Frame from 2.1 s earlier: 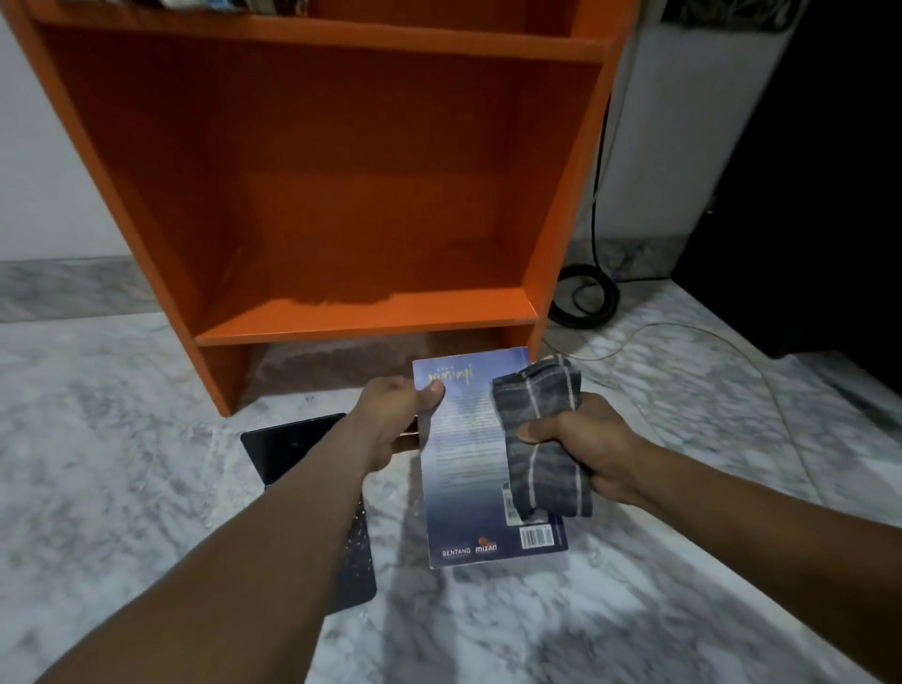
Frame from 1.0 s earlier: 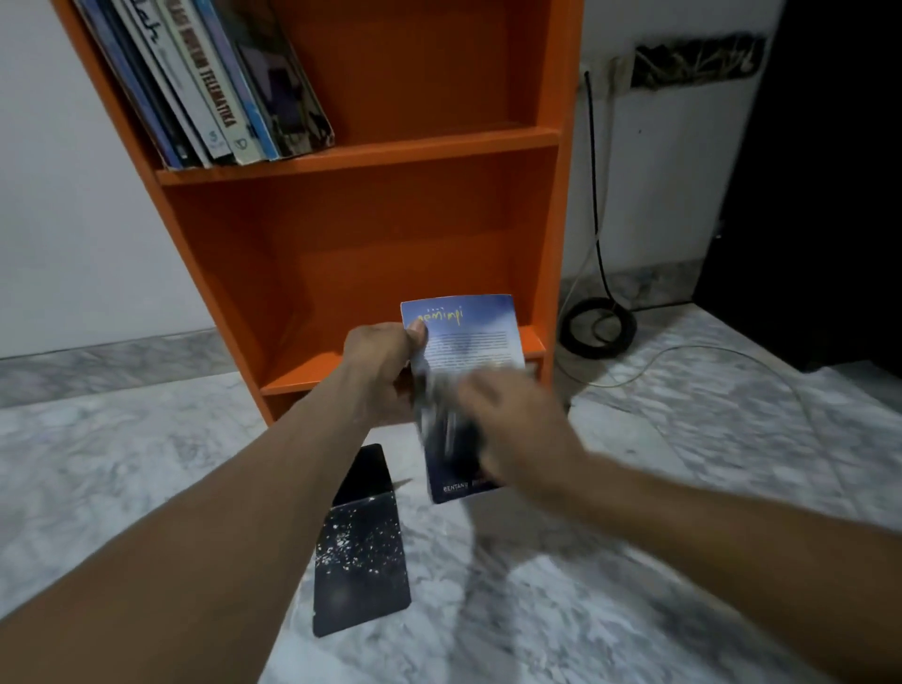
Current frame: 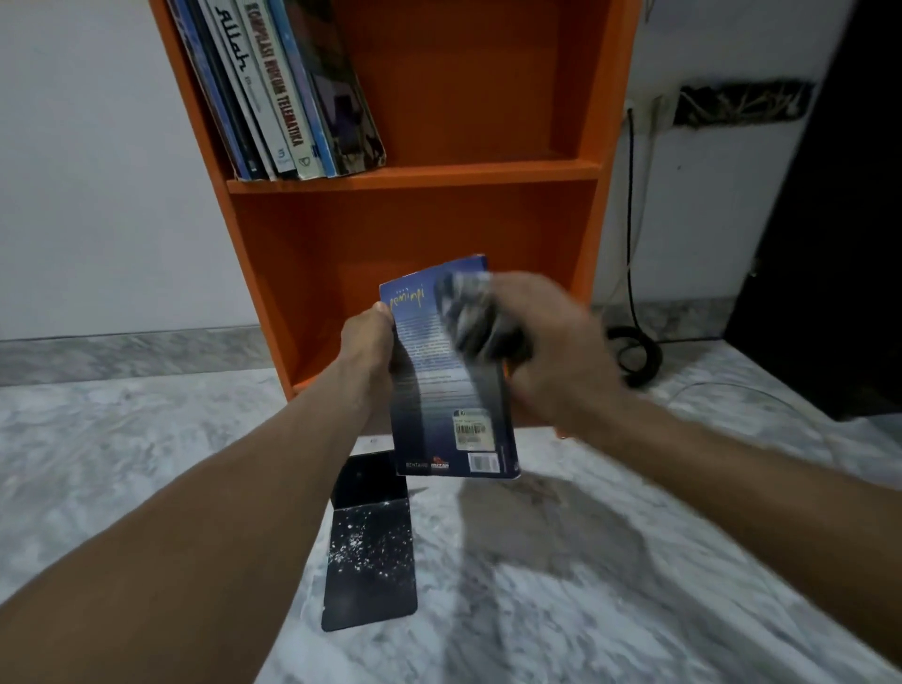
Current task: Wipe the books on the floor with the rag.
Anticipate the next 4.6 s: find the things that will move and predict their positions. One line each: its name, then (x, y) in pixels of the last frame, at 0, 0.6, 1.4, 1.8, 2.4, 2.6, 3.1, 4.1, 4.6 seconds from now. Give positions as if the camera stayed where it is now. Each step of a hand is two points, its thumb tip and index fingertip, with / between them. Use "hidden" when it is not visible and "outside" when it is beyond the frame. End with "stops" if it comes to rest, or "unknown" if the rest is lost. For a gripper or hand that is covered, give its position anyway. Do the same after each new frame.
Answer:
blue paperback book (Sang Pemimpi): (448, 371) (445, 381) (463, 344) (482, 376) (448, 396) (455, 404) (440, 397) (446, 367) (454, 426)
gray plaid rag: (479, 319) (455, 292) (526, 383) (494, 447) (497, 587) (465, 279) (485, 386) (431, 524) (488, 604)
left hand: (391, 318)/(409, 322) (390, 314)/(410, 318) (428, 243)/(450, 290) (446, 275)/(458, 301) (410, 272)/(434, 308) (422, 273)/(445, 315) (398, 273)/(425, 313) (384, 260)/(415, 286) (413, 342)/(435, 360)
right hand: (499, 346)/(482, 287) (468, 332)/(457, 282) (486, 421)/(501, 392) (488, 478)/(479, 450) (531, 592)/(475, 562) (489, 325)/(490, 278) (513, 415)/(490, 369) (461, 562)/(423, 526) (487, 590)/(473, 558)

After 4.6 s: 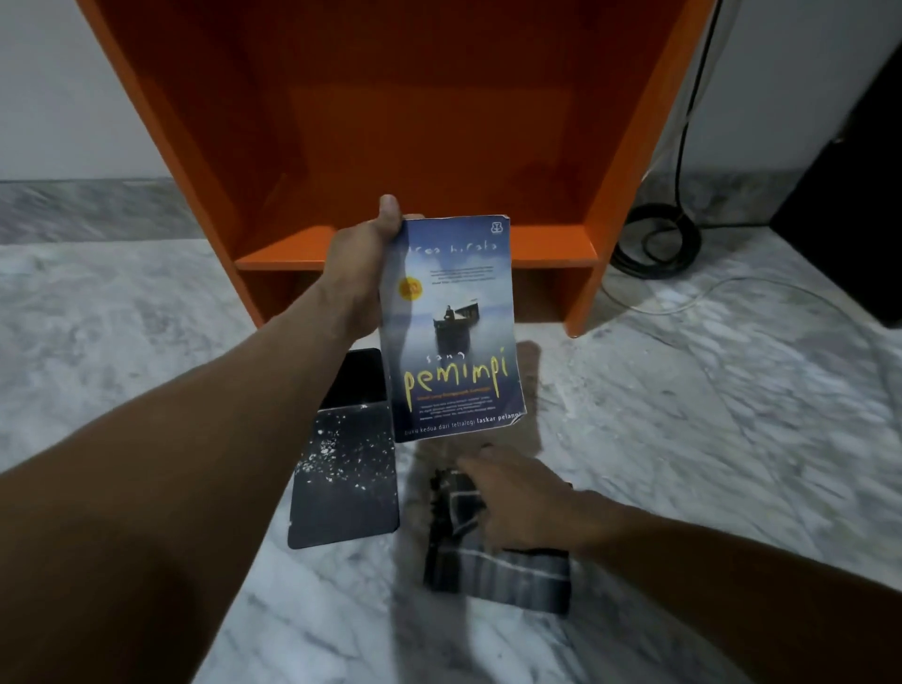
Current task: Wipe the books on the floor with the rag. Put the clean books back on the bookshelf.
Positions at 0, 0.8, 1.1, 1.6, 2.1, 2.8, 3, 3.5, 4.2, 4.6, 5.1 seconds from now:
blue paperback book (Sang Pemimpi): (451, 327) (369, 212) outside outside outside outside outside outside stops
gray plaid rag: (486, 550) (439, 535) (439, 535) (439, 535) (439, 535) (439, 535) (439, 535) (439, 535) (439, 535) (439, 535) (460, 578)
black metal bookend: (347, 456) (347, 456) (347, 456) (347, 456) (347, 456) (347, 456) (347, 456) (347, 456) (347, 456) (348, 460) (369, 480)
left hand: (394, 201)/(425, 231) (314, 37)/(348, 96) outside outside outside outside outside (217, 5)/(195, 15) (375, 349)/(357, 352) (341, 404)/(338, 371) (356, 368)/(344, 363)
right hand: (481, 514)/(466, 477) (422, 239)/(430, 262) (442, 31)/(434, 43) outside outside outside outside outside (481, 411)/(492, 399) (476, 565)/(462, 434) (476, 556)/(478, 518)

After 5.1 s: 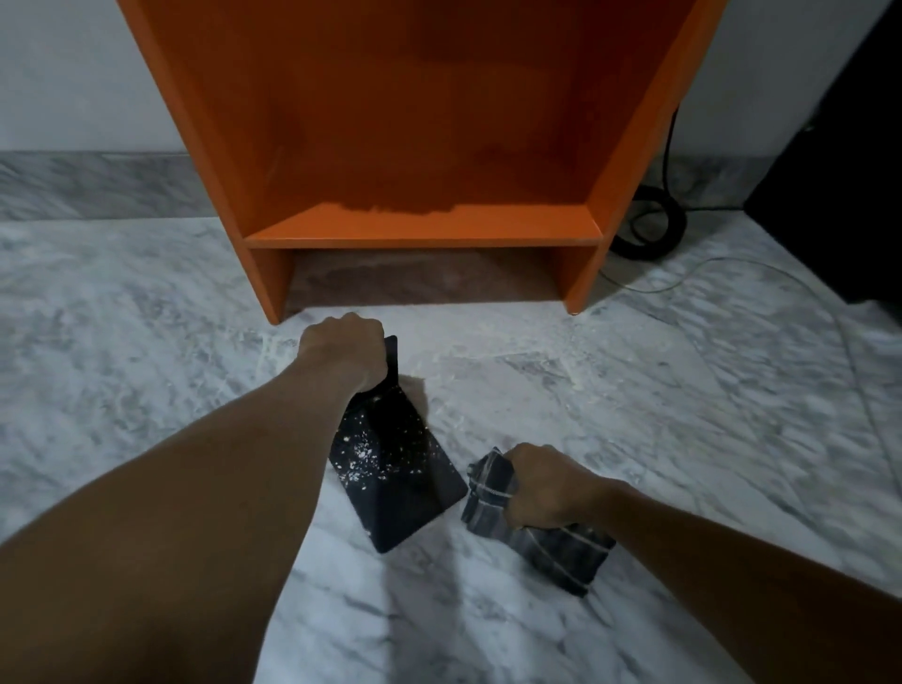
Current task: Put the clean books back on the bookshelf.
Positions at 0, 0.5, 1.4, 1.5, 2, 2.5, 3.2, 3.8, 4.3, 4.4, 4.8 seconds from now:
gray plaid rag: (533, 525) (631, 179) (689, 179) (685, 320) (633, 231) (666, 63) (600, 81) outside outside (678, 23) (725, 157)
black metal bookend: (392, 454) (453, 277) (707, 20) (654, 62) (763, 1) (758, 116) outside outside outside outside (711, 8)
left hand: (380, 345)/(365, 341) (374, 203)/(366, 236) outside/(423, 80) (403, 19)/(400, 112) (443, 17)/(433, 112) (489, 45)/(470, 119) (492, 46)/(463, 66) outside/(484, 14) outside outside outside/(354, 4)
right hand: (505, 518)/(502, 484) (611, 226)/(625, 215) (627, 258)/(608, 208) (624, 308)/(599, 292) (548, 293)/(530, 240) (548, 187)/(538, 129) (531, 134)/(531, 136) (548, 53)/outside (585, 94)/outside (533, 195)/(521, 117) (542, 264)/(525, 157)

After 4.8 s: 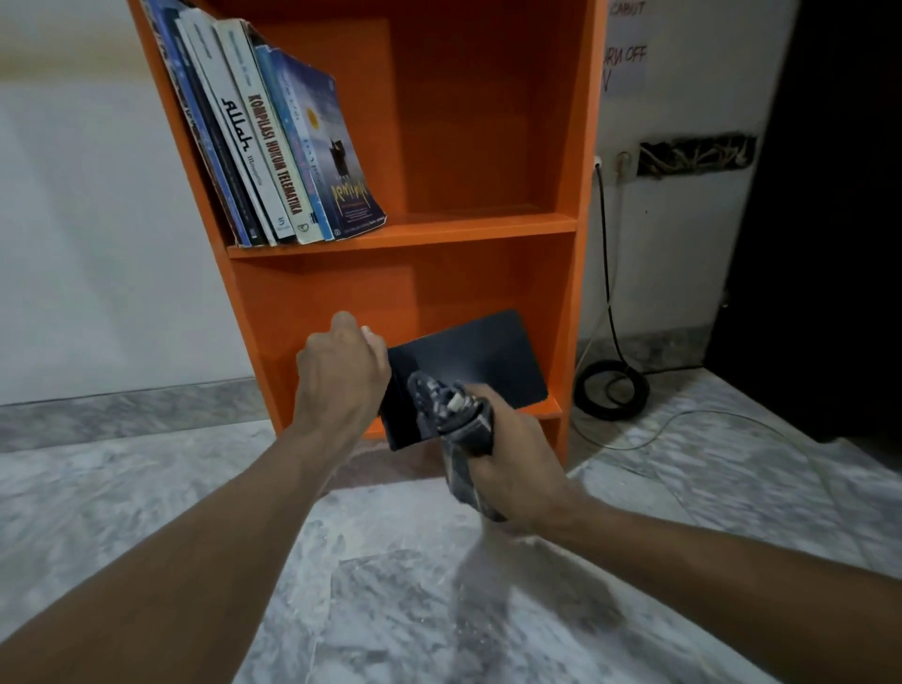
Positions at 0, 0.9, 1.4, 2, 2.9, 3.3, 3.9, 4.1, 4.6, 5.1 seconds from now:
gray plaid rag: (458, 430) (510, 476) (500, 322) (470, 336) (501, 427) (524, 426) (534, 313) (468, 315) (467, 409) (438, 576)
black metal bookend: (465, 369) (451, 390) (411, 412) (423, 394) (407, 416) (405, 400) (372, 390) (376, 385) (350, 377) (387, 352)
left hand: (357, 319)/(353, 343) (391, 361)/(396, 385) (369, 356)/(383, 372) (375, 338)/(380, 361) (405, 300)/(412, 331) (312, 348)/(344, 368) (292, 327)/(313, 327) (295, 322)/(318, 323) (261, 312)/(287, 318) (289, 283)/(318, 289)
right hand: (465, 452)/(442, 397) (495, 409)/(495, 399) (487, 339)/(495, 307) (485, 363)/(467, 312) (508, 408)/(514, 397) (527, 406)/(538, 393) (527, 288)/(531, 280) (487, 345)/(459, 282) (465, 429)/(449, 375) (449, 559)/(401, 529)

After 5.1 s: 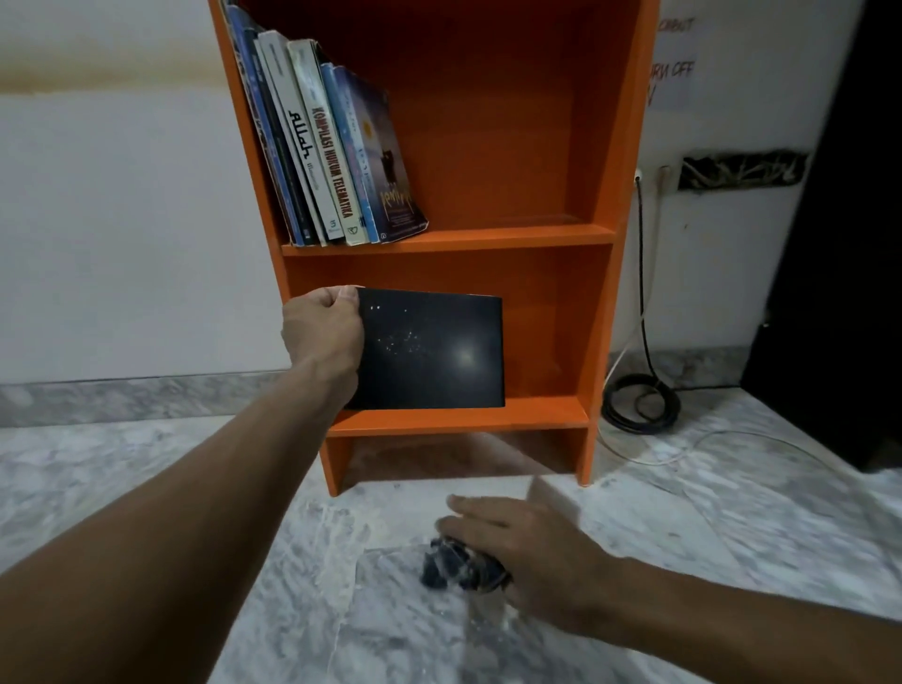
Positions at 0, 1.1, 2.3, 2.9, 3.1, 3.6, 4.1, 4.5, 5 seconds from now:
blue paperback book (Sang Pemimpi): (378, 158) (378, 158) (378, 158) (378, 158) (378, 158) (378, 158) (375, 181) (366, 192) (348, 175)
gray plaid rag: (465, 564) (469, 364) (467, 673) hidden hidden hidden hidden hidden hidden
black metal bookend: (427, 350) (478, 349) (428, 452) (391, 273) (344, 128) (385, 51) (493, 81) (506, 76) (469, 99)
row of assorted books: (303, 138) (303, 138) (303, 138) (303, 138) (303, 138) (303, 138) (301, 139) (300, 130) (319, 128)
left hand: (342, 281)/(368, 288) (412, 315)/(430, 309) (365, 396)/(368, 410) (370, 215)/(375, 238) (353, 90)/(347, 125) (303, 104)/(280, 110) (391, 156)/(255, 133) (376, 141)/(281, 134) (366, 94)/(278, 99)
right hand: (476, 549)/(433, 517) (477, 405)/(446, 369) (457, 614)/(437, 592) (407, 394)/(421, 263) (380, 283)/(407, 151) (400, 191)/(448, 96) (453, 197)/(481, 118) (460, 193)/(474, 130) (417, 204)/(436, 144)

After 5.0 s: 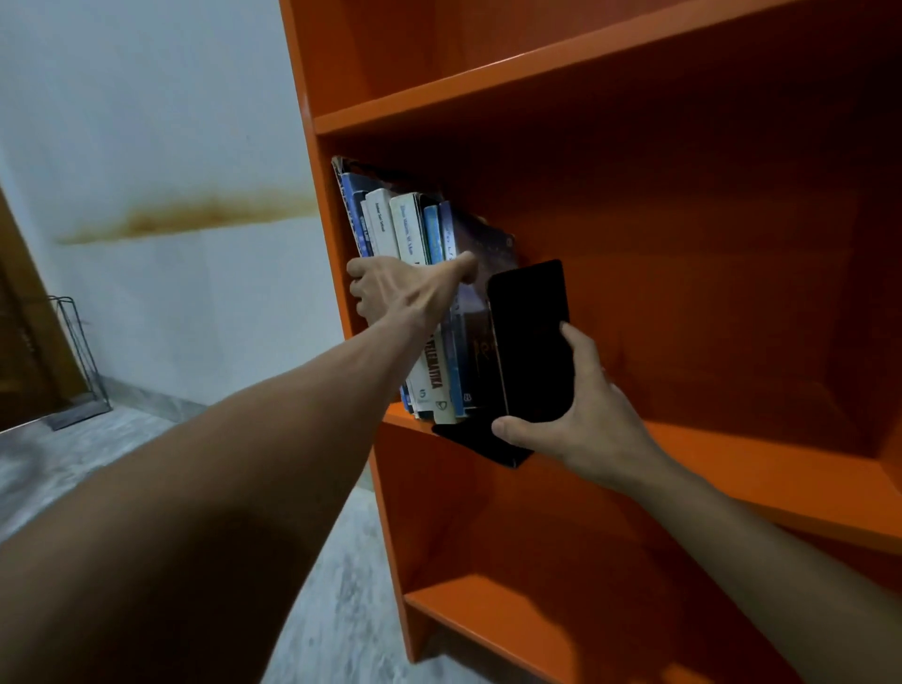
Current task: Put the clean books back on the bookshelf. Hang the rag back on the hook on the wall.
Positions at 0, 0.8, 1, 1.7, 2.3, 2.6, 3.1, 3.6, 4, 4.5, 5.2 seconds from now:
blue paperback book (Sang Pemimpi): (471, 310) (446, 308) (444, 308) (474, 326) stops
gray plaid rag: hidden hidden hidden hidden outside outside outside outside outside (312, 219) hidden
black metal bookend: (530, 360) (465, 338) (461, 339) (454, 337) (431, 384) (431, 384) (431, 384) (431, 384) (431, 384) hidden hidden
row of assorted books: (404, 299) (386, 299) (383, 297) (390, 299) (396, 283) stops
left hand: (467, 253)/(373, 263) (440, 247)/(348, 271) (432, 248)/(337, 275) (403, 377)/(339, 347) outside outside outside outside outside (325, 206)/(333, 208) unknown
right hand: (491, 427)/(555, 316) (441, 429)/(456, 355) (435, 427)/(455, 357) (455, 432)/(461, 388) outside outside outside outside outside (448, 295)/(455, 271) unknown

